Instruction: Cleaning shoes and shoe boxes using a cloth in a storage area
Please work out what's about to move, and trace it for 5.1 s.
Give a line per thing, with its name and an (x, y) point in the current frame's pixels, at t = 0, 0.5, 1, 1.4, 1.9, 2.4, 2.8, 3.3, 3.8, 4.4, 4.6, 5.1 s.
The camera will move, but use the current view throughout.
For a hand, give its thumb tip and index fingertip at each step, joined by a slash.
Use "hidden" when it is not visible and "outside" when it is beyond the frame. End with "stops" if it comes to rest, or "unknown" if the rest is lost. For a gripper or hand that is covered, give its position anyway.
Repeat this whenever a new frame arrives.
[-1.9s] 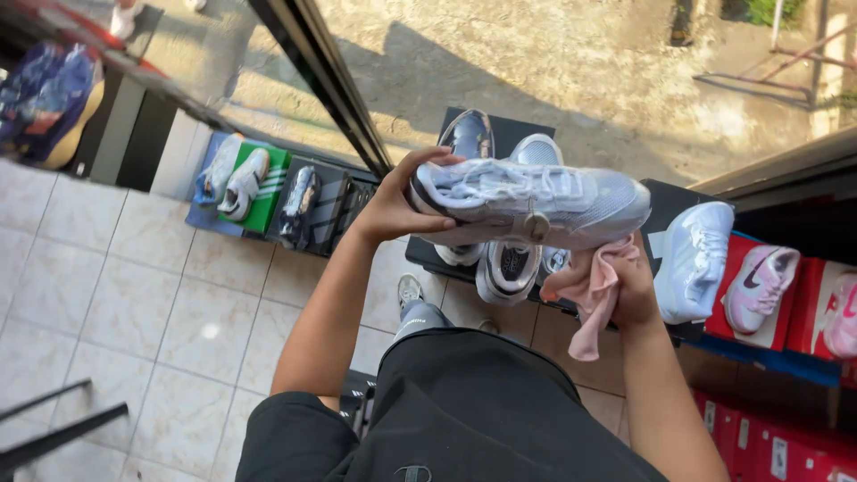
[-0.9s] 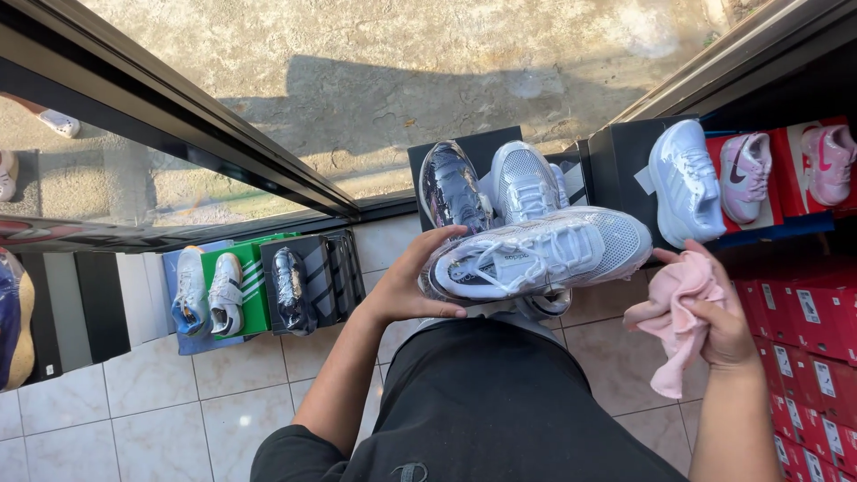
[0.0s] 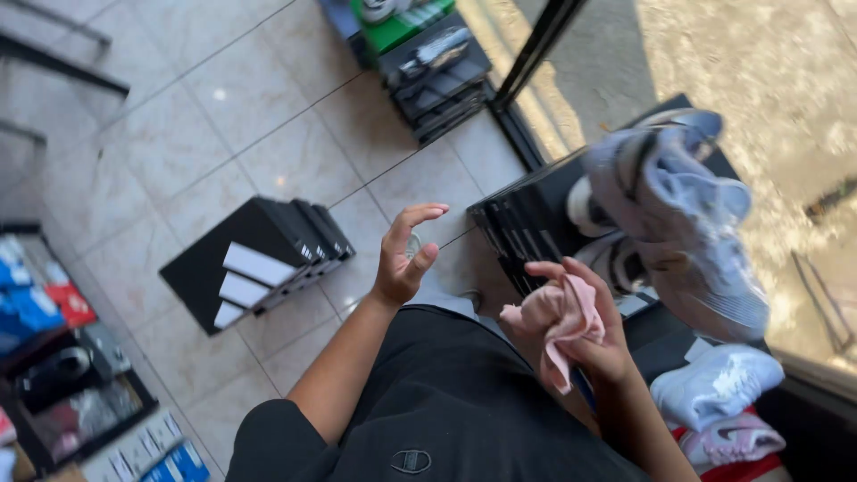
pink cloth: (560, 321) (338, 237) (256, 216) (274, 195) (232, 214) (223, 213) (274, 182) (313, 206) (344, 223) (336, 288) (381, 242) (271, 299)
black Adidas shoe box: (241, 268) (241, 268) (265, 230) (255, 220) (260, 226) (271, 216) (273, 221) (287, 222) stops
left hand: (440, 244)/(444, 212) (266, 286)/(266, 281) (233, 260)/(221, 265) (225, 254)/(221, 257) (223, 254)/(225, 256) (223, 250)/(228, 248) (226, 249)/(229, 245) (233, 250)/(239, 250) stops
right hand: (562, 341)/(566, 264) (333, 234)/(334, 191) (258, 240)/(242, 213) (281, 223)/(265, 210) (210, 219)/(230, 213) (229, 233)/(203, 222) (277, 211)/(263, 197) (314, 238)/(295, 208) (337, 219)/(348, 214) (344, 275)/(335, 282) (380, 226)/(376, 225) (265, 297)/(263, 304)

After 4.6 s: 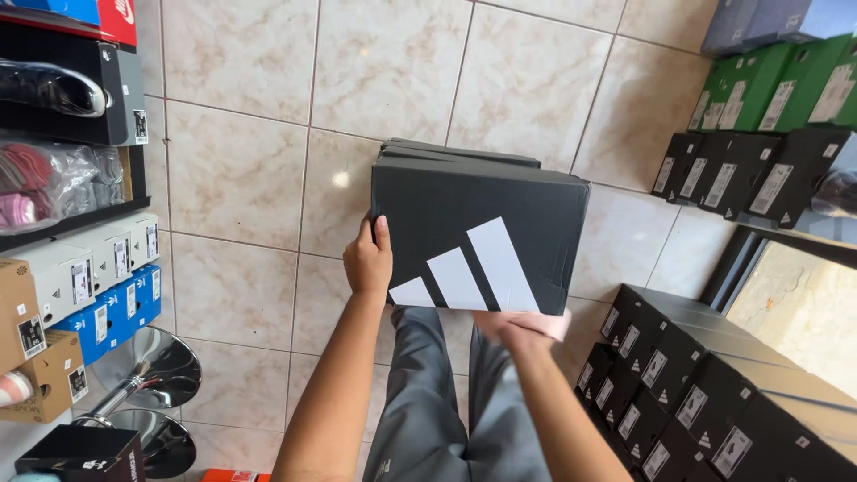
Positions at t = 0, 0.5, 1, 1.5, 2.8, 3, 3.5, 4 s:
pink cloth: (525, 323) (387, 361) (402, 285) (371, 181) (613, 112) (428, 72) (483, 74) (639, 139)
black Adidas shoe box: (477, 238) (473, 237) (481, 238) (479, 219) (480, 213) (485, 204) (494, 203) (491, 198)
left hand: (380, 219)/(375, 214) (373, 225)/(369, 215) (402, 300)/(385, 280) (366, 174)/(369, 158) (627, 151)/(639, 128) (463, 78)/(453, 47) (497, 95)/(510, 45) (641, 166)/(674, 156)
right hand: (544, 309)/(529, 291) (382, 354)/(366, 353) (497, 297)/(494, 286) (518, 239)/(599, 201) (581, 210)/(607, 176) (582, 210)/(607, 178) (590, 209)/(613, 182) (593, 211)/(607, 184)

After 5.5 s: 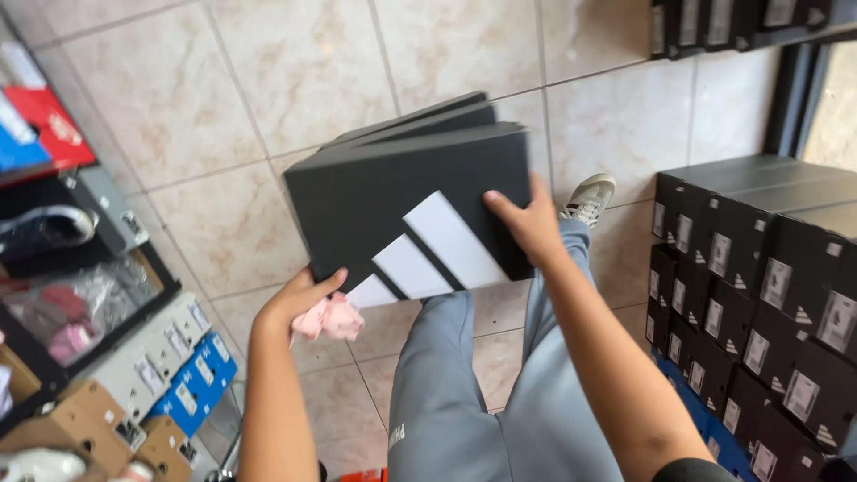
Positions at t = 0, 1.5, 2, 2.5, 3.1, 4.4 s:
pink cloth: (329, 319) (601, 224) (639, 235) (662, 198) (472, 200) (349, 136)
black Adidas shoe box: (412, 217) (690, 145) (735, 163) (725, 132) stops
black Adidas shoe box: (422, 123) (422, 123) (422, 123) (422, 123) (422, 123) (404, 192)
left hand: (352, 276)/(336, 267) (618, 193)/(600, 194) (648, 205)/(629, 202) (654, 169)/(654, 168) (366, 234)/(329, 230) (324, 228)/(315, 217)
right hand: (480, 196)/(508, 178) (755, 133)/(793, 113) (738, 166)/(782, 161) (743, 157)/(744, 146) (474, 248)/(467, 216) (355, 173)/(337, 134)

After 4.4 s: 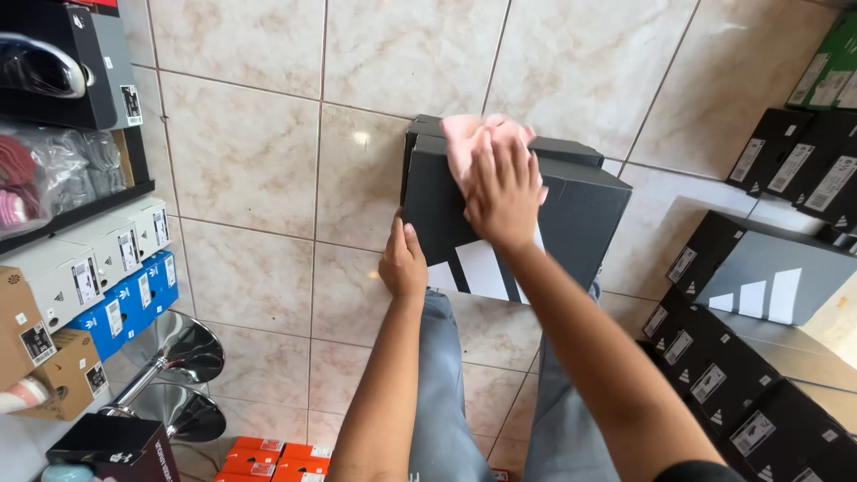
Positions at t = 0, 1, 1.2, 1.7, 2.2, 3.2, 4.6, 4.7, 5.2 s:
pink cloth: (487, 150) (556, 260) (606, 233) (600, 278) (455, 283) (414, 277) (380, 332) (410, 323) (644, 166)
black Adidas shoe box: (512, 225) (517, 220) (515, 223) (516, 220) (538, 217) (523, 217) (510, 289) (529, 281) (518, 213)
left hand: (408, 227)/(400, 210) (415, 225)/(406, 207) (414, 226)/(404, 207) (412, 223)/(402, 206) (434, 218)/(425, 198) (419, 292)/(411, 285) (367, 329)/(386, 301) (438, 320)/(414, 276) (682, 212)/(689, 182)
right hand: (472, 187)/(479, 144) (523, 299)/(541, 265) (578, 238)/(626, 221) (611, 285)/(585, 292) (458, 283)/(464, 277) (483, 304)/(479, 299) (652, 254)/(645, 260) (697, 236)/(653, 215) (660, 169)/(619, 161)

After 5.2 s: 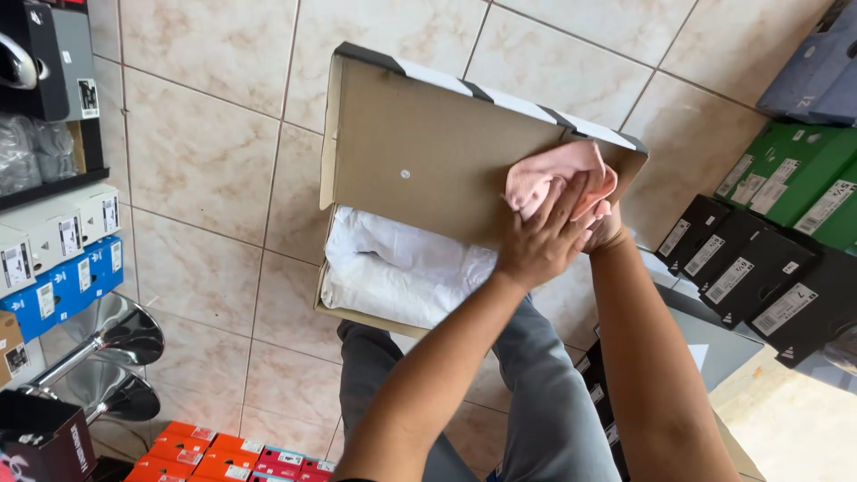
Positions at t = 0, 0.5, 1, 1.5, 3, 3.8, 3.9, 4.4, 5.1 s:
pink cloth: (560, 181) (571, 165) (452, 116) (392, 109) (432, 329) (630, 345) (632, 346) (653, 359) (604, 214)
black Adidas shoe box: (449, 214) (458, 213) (461, 216) (468, 206) (549, 301) (730, 357) (734, 358) (727, 385) hidden
left hand: (589, 229)/(599, 201) (584, 197)/(593, 170) (489, 137)/(483, 108) (427, 138)/(419, 112) (469, 316)/(449, 290) (656, 337)/(636, 329) (659, 339)/(641, 331) (673, 350)/(664, 338) (471, 197)/(454, 179)
right hand: (574, 185)/(545, 174) (581, 190)/(545, 181) (575, 203)/(537, 196) (583, 210)/(541, 207) (623, 307)/(633, 299) (792, 374)/(812, 380) (795, 374)/(815, 382) (786, 392)/(832, 413) (559, 233)/(588, 206)

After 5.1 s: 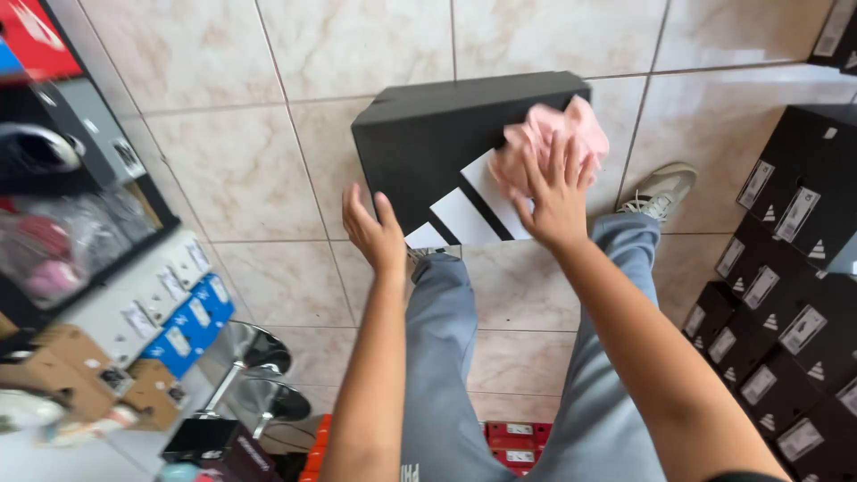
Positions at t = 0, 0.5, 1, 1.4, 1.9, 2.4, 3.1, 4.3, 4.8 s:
pink cloth: (552, 147) (432, 107) (376, 118) (501, 96) (553, 131) (561, 169) (563, 239) (404, 277) (352, 144)
black Adidas shoe box: (469, 171) (483, 161) (484, 169) (480, 167) (470, 170) (475, 169) (478, 169) (458, 175) (453, 174)
left hand: (390, 194)/(367, 182) (385, 177)/(367, 169) (393, 180)/(382, 170) (387, 181)/(376, 170) (373, 180)/(372, 166) (377, 182)/(372, 171) (378, 184)/(380, 182) (402, 276)/(393, 260) (349, 150)/(356, 136)
right hand: (509, 189)/(525, 147) (424, 122)/(420, 93) (370, 109)/(385, 105) (505, 104)/(514, 89) (517, 174)/(517, 137) (537, 206)/(547, 179) (556, 226)/(538, 213) (402, 277)/(402, 274) (472, 198)/(525, 137)

